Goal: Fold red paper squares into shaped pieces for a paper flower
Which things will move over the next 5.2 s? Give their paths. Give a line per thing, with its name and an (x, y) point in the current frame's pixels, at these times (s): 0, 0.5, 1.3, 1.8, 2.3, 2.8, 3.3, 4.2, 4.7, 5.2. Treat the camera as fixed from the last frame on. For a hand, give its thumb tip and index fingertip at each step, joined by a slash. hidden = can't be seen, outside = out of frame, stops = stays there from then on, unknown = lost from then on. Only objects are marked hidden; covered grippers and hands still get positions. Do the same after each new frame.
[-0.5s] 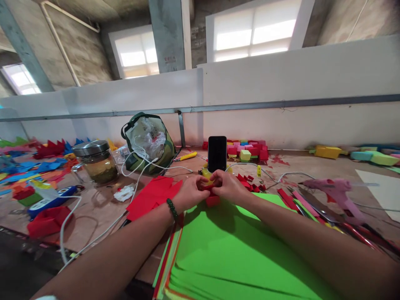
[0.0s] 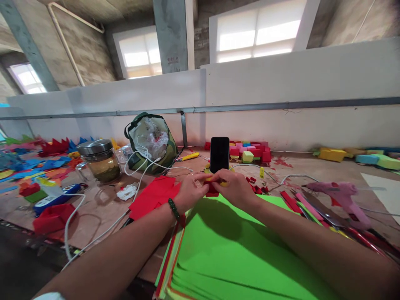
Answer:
red and yellow folded paper piece: (212, 186) (212, 178) (214, 183) (214, 181) (213, 186) (212, 189) (208, 188) (214, 185) stops
left hand: (210, 185)/(214, 177) (211, 185)/(216, 166) (207, 180)/(213, 177) (208, 176)/(211, 176) (210, 183)/(213, 185) (209, 189)/(212, 190) (208, 185)/(212, 186) (209, 182)/(213, 170) (209, 183)/(213, 166) (206, 185)/(215, 165)
right hand: (215, 182)/(212, 183) (218, 178)/(214, 181) (215, 179)/(212, 182) (220, 171)/(217, 175) (219, 182)/(214, 183) (218, 187)/(215, 191) (211, 182)/(210, 187) (216, 174)/(219, 181) (217, 172)/(220, 181) (215, 178)/(218, 187)

